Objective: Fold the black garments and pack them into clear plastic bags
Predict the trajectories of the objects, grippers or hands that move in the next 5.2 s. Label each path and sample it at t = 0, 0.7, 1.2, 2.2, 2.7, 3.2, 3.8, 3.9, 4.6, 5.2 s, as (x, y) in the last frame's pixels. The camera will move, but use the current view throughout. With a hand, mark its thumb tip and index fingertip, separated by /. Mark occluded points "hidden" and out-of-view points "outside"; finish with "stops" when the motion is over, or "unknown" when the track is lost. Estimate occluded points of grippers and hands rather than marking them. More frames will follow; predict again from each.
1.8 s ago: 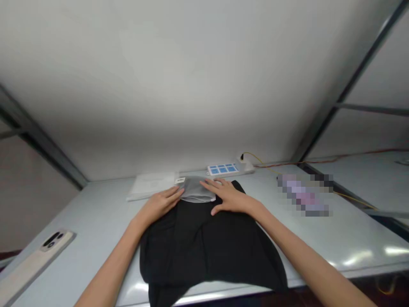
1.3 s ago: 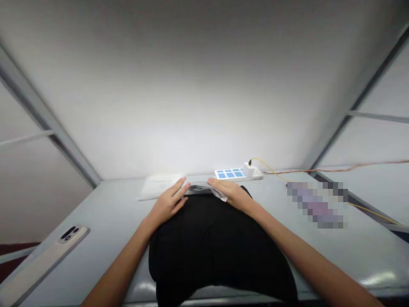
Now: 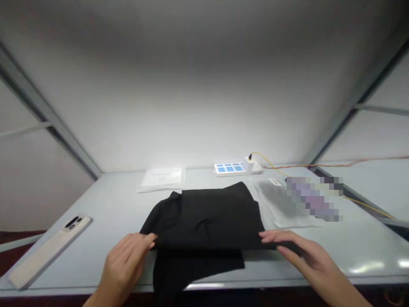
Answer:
black garment: (206, 222) (209, 208) (204, 208) (199, 205) (189, 208) (180, 211) (188, 207) (194, 202) (192, 197) (190, 196)
left hand: (146, 243)/(159, 237) (182, 193)/(177, 178) (205, 223)/(197, 198) (205, 199)/(207, 190) (187, 195)/(185, 187) (160, 213)/(151, 211) (185, 200)/(187, 191) (197, 212)/(199, 195) (215, 214)/(209, 189) (208, 216)/(211, 195)
right hand: (276, 247)/(266, 243) (226, 179)/(226, 170) (225, 218)/(216, 197) (226, 189)/(211, 184) (204, 206)/(194, 191) (201, 230)/(182, 217) (198, 240)/(184, 222) (201, 223)/(193, 220) (200, 176)/(195, 172) (166, 186)/(166, 183)

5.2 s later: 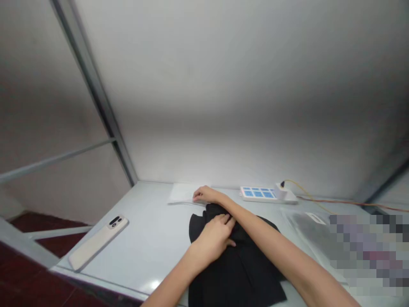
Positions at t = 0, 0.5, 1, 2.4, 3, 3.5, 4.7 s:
black garment: (216, 217) (224, 221) (226, 223) (229, 224) (233, 230) (228, 220) (228, 215)
clear plastic bag: (189, 194) (202, 191) (232, 201) (228, 201) (228, 199) (230, 197) (233, 199)
left hand: (235, 245)/(239, 221) (218, 242)/(233, 223) (231, 241)/(228, 218) (224, 248)/(237, 250) (213, 243)/(243, 244) (213, 227)/(225, 216) (214, 219)/(224, 210)
right hand: (193, 203)/(192, 200) (214, 188)/(212, 190) (236, 205)/(237, 213) (240, 217)/(237, 221) (244, 206)/(238, 211) (241, 210)/(234, 210) (245, 210)/(241, 209)

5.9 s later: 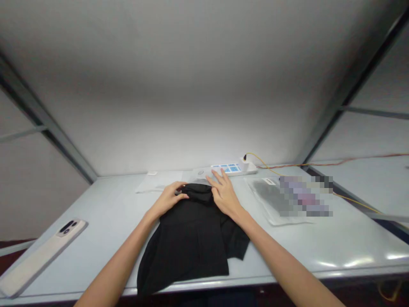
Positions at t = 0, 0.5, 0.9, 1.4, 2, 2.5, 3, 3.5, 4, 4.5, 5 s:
black garment: (197, 193) (203, 189) (200, 186) (198, 186) (200, 188) (200, 187) (202, 187) (201, 185) (204, 184) (207, 185) (207, 184)
left hand: (188, 194)/(189, 184) (200, 211)/(200, 185) (190, 191)/(194, 182) (195, 190)/(192, 185) (195, 185)/(196, 180) (197, 189)/(194, 185) (192, 183)/(194, 184) (195, 189)/(194, 181) (193, 182)/(191, 184) (195, 191)/(199, 192) (195, 189)/(197, 183)
right hand: (214, 187)/(205, 177) (219, 181)/(210, 172) (213, 183)/(206, 172) (208, 189)/(202, 177) (207, 186)/(206, 175) (207, 192)/(204, 176) (215, 188)/(208, 174) (215, 187)/(215, 171) (218, 187)/(219, 174) (219, 187)/(216, 172) (220, 182)/(212, 175)

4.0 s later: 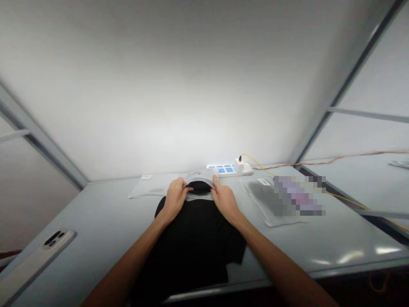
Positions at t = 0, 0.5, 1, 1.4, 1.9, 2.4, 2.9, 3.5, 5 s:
black garment: (199, 187) (203, 188) (203, 187) (245, 180) (260, 196) (256, 196) stops
black garment: (193, 243) (193, 243) (193, 243) (193, 243) (193, 243) (193, 243) (193, 243) (201, 259) (211, 245)
clear plastic bag: (199, 177) (197, 178) (202, 176) (257, 179) (275, 195) stops
left hand: (188, 185)/(186, 187) (191, 195)/(195, 195) (191, 192)/(193, 187) (186, 189)/(187, 180) (188, 193)/(193, 189) (164, 194)/(164, 178) (161, 200)/(162, 184) unknown
right hand: (214, 189)/(214, 176) (215, 190)/(212, 174) (216, 185)/(207, 177) (266, 187)/(263, 173) (269, 208)/(269, 206) (251, 194)/(250, 180) (200, 266)/(188, 224) (241, 279)/(234, 277) (247, 254)/(245, 254)

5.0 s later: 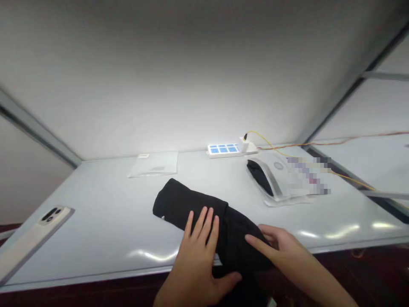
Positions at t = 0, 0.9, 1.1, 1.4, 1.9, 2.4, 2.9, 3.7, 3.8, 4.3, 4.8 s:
black garment: (211, 223) (190, 214) (192, 216) (200, 238) (205, 221) (203, 273) (160, 177) (186, 191) (185, 189) (182, 178) (182, 178)
clear plastic bag: (155, 164) (155, 164) (155, 164) (155, 164) (155, 164) (155, 164) (169, 162) (191, 161) (188, 159) (183, 161) (180, 166)
left hand: (237, 270)/(223, 216) (182, 225)/(173, 205) (204, 262)/(199, 222) (188, 257)/(193, 236) (204, 221)/(203, 204) (195, 283)/(207, 265) (150, 183)/(156, 171) (179, 184)/(189, 181) (178, 183)/(188, 178) (169, 175)/(176, 170) (174, 178)/(174, 171)
right hand: (248, 233)/(245, 233) (204, 223)/(206, 199) (204, 235)/(204, 205) (213, 285)/(203, 236) (216, 219)/(225, 198) (178, 177)/(173, 169) (178, 176)/(176, 179) (192, 170)/(187, 171) (190, 172)/(185, 173) (195, 172)/(186, 168) (195, 172)/(187, 163)

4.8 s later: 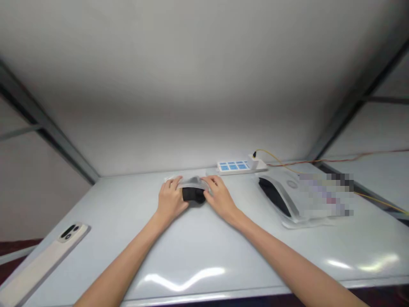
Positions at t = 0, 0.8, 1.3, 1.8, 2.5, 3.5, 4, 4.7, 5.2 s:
black garment: (193, 194) (193, 191) (196, 193) (195, 189) (194, 186) (205, 202) (295, 181) (290, 183) (286, 185)
clear plastic bag: (192, 182) (193, 183) (194, 184) (192, 186) (194, 187) (204, 203) (293, 181) (281, 181) (287, 187)
left hand: (185, 195)/(185, 188) (185, 194)/(184, 188) (184, 193)/(190, 188) (191, 199)/(197, 197) (189, 206)/(193, 185) (179, 191)/(186, 180) (182, 195)/(189, 188) (182, 196)/(190, 192) (199, 207)/(203, 191)
right hand: (206, 189)/(199, 180) (199, 198)/(199, 181) (208, 191)/(204, 181) (209, 196)/(197, 183) (202, 204)/(194, 185) (211, 213)/(203, 188) (292, 188)/(299, 167) (262, 192)/(256, 177) (223, 201)/(218, 177)

